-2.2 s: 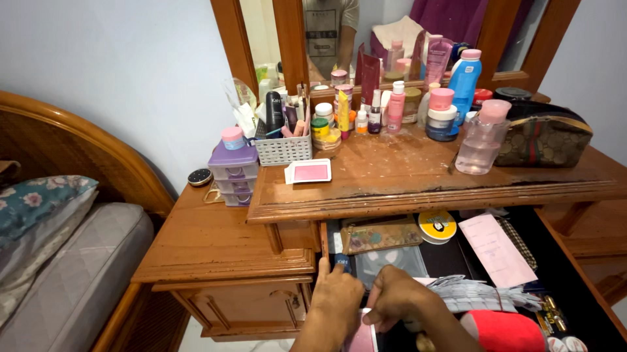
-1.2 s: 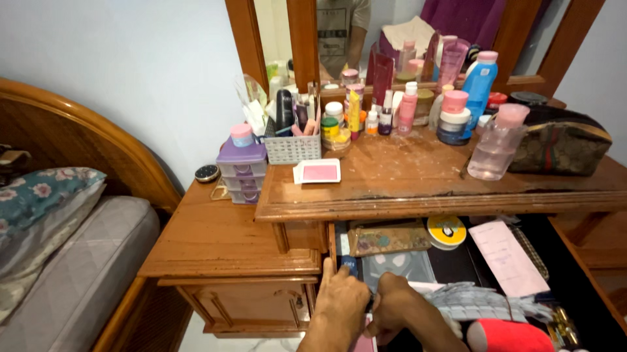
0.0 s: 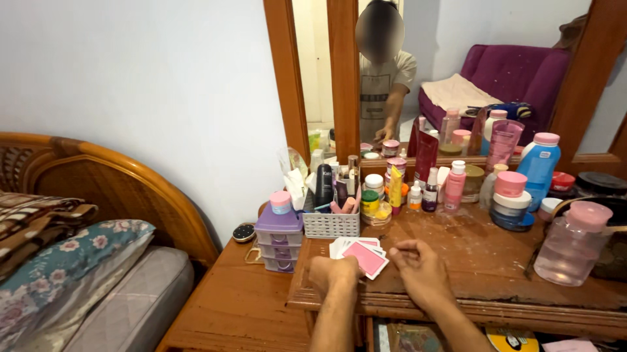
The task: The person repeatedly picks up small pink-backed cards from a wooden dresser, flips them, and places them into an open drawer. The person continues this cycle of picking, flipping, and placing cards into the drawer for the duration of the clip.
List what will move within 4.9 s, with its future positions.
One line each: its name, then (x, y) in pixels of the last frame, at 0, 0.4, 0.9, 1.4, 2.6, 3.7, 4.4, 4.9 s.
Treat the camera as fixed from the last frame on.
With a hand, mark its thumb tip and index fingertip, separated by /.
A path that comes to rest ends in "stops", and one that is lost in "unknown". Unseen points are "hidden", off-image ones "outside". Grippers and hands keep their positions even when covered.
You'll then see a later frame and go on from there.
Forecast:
pink-backed playing cards: (364, 259) (352, 254) (339, 242) (338, 238) (217, 238) (152, 245) (162, 242) (167, 230)
left hand: (353, 259)/(341, 264) (346, 261)/(345, 263) (338, 249)/(339, 265) (332, 246)/(334, 251) (189, 233)/(203, 221) (110, 259)/(109, 247) (127, 244)/(106, 246) (128, 250)/(124, 251)
right hand: (392, 253)/(398, 250) (392, 253)/(397, 248) (397, 256)/(402, 252) (397, 256)/(401, 253) (211, 239)/(217, 222) (155, 268)/(157, 258) (151, 254)/(157, 243) (170, 227)/(181, 225)

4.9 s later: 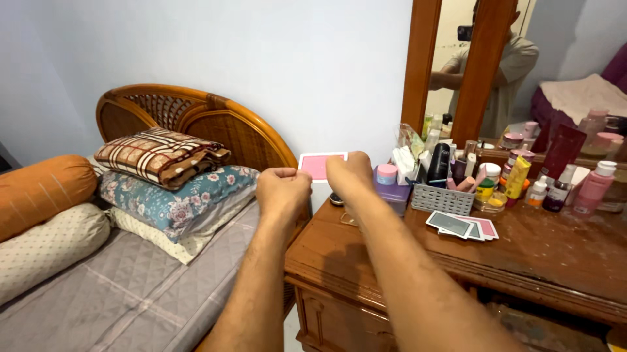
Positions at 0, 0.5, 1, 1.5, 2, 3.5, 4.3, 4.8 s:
pink-backed playing cards: (322, 167) (321, 188) (362, 205) (434, 265) outside hidden hidden hidden
grey-backed playing cards: (450, 224) (450, 224) (450, 224) (450, 224) (450, 224) (450, 224) (436, 214) (416, 219)
left hand: (302, 173)/(297, 174) (312, 177)/(308, 173) (337, 195)/(339, 194) (418, 247)/(420, 236) outside (455, 239)/(447, 245) (429, 214)/(421, 222) (408, 207)/(404, 202)
right hand: (329, 164)/(332, 166) (324, 188)/(323, 183) (359, 210)/(365, 203) (435, 262)/(434, 262) outside (503, 253)/(510, 250) (501, 243)/(509, 243) (440, 198)/(447, 186)

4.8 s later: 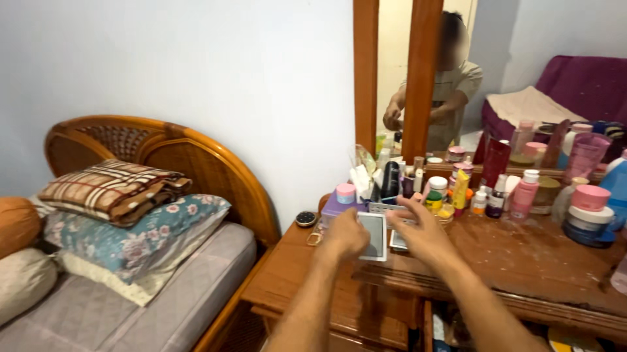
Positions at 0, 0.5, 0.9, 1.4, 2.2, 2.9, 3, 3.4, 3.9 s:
grey-backed playing cards: (370, 237) (261, 231) (209, 210) (208, 217) (222, 221) (250, 208) (262, 199) (276, 183) (375, 263)
left hand: (361, 226)/(359, 220) (253, 195)/(260, 193) (198, 202)/(205, 188) (192, 203)/(183, 206) (215, 214)/(205, 211) (229, 195)/(233, 198) (245, 193)/(241, 194) (264, 181)/(263, 184) (369, 247)/(365, 222)
right hand: (389, 215)/(396, 203) (273, 214)/(279, 201) (216, 203)/(228, 193) (215, 213)/(216, 210) (235, 206)/(234, 205) (258, 198)/(260, 206) (268, 191)/(269, 200) (286, 170)/(290, 171) (373, 240)/(374, 235)

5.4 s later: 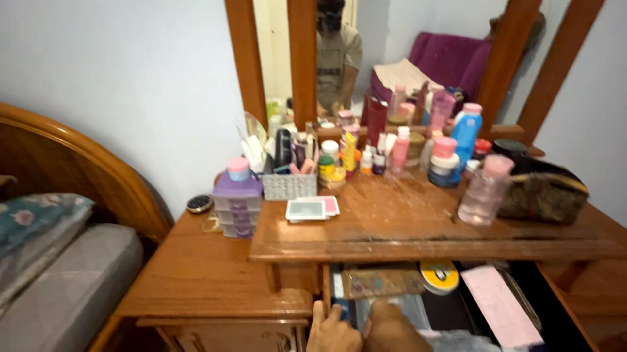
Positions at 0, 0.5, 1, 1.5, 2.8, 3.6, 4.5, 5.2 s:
grey-backed playing cards: (306, 209) (306, 209) (296, 203) (169, 213) outside (193, 270) hidden hidden
left hand: (359, 334)/(353, 331) (263, 280)/(264, 257) (226, 228)/(243, 245) (142, 216)/(154, 196) outside (167, 256)/(165, 238) (364, 338)/(361, 339) (371, 346)/(356, 344)
right hand: (368, 332)/(368, 325) (324, 231)/(324, 206) (312, 204)/(303, 197) (172, 199)/(179, 170) outside (193, 251)/(194, 243) (386, 346)/(384, 344) (386, 345)/(388, 342)

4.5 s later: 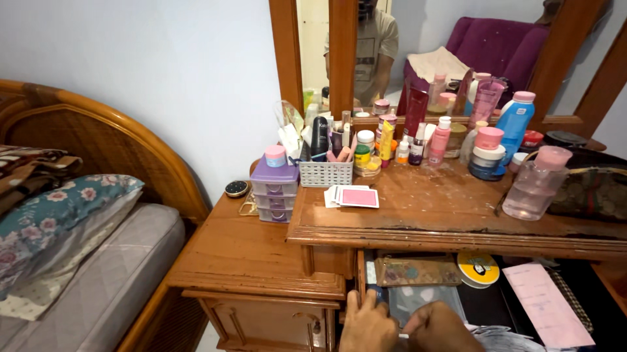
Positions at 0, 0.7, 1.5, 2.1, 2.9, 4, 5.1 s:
pink-backed playing cards: (359, 198) (359, 198) (359, 198) (335, 179) (178, 224) (96, 212) (89, 216)
left hand: (388, 327)/(385, 328) (395, 337)/(379, 334) (286, 255)/(287, 246) (276, 218)/(286, 231) (168, 191)/(167, 196) (76, 212)/(82, 218) (62, 215)/(61, 205)
right hand: (410, 337)/(408, 336) (409, 338)/(411, 335) (363, 215)/(360, 183) (349, 182)/(341, 176) (189, 244)/(188, 227) (97, 208)/(89, 205) (104, 240)/(117, 234)

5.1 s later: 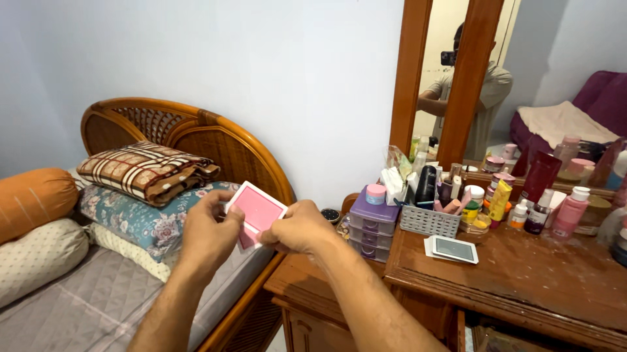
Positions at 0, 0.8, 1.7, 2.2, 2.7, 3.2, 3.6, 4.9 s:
pink-backed playing cards: (256, 212) (279, 217) (270, 229) (291, 218) (291, 222) (408, 271) outside hidden
left hand: (240, 207)/(239, 200) (263, 216)/(253, 202) (261, 224)/(249, 216) (276, 229)/(269, 225) (282, 225)/(280, 220) (407, 283)/(397, 270) outside/(474, 351) outside
right hand: (262, 234)/(268, 230) (279, 217)/(282, 212) (283, 224)/(288, 221) (282, 222)/(283, 222) (302, 216)/(304, 210) (421, 265)/(418, 264) outside outside

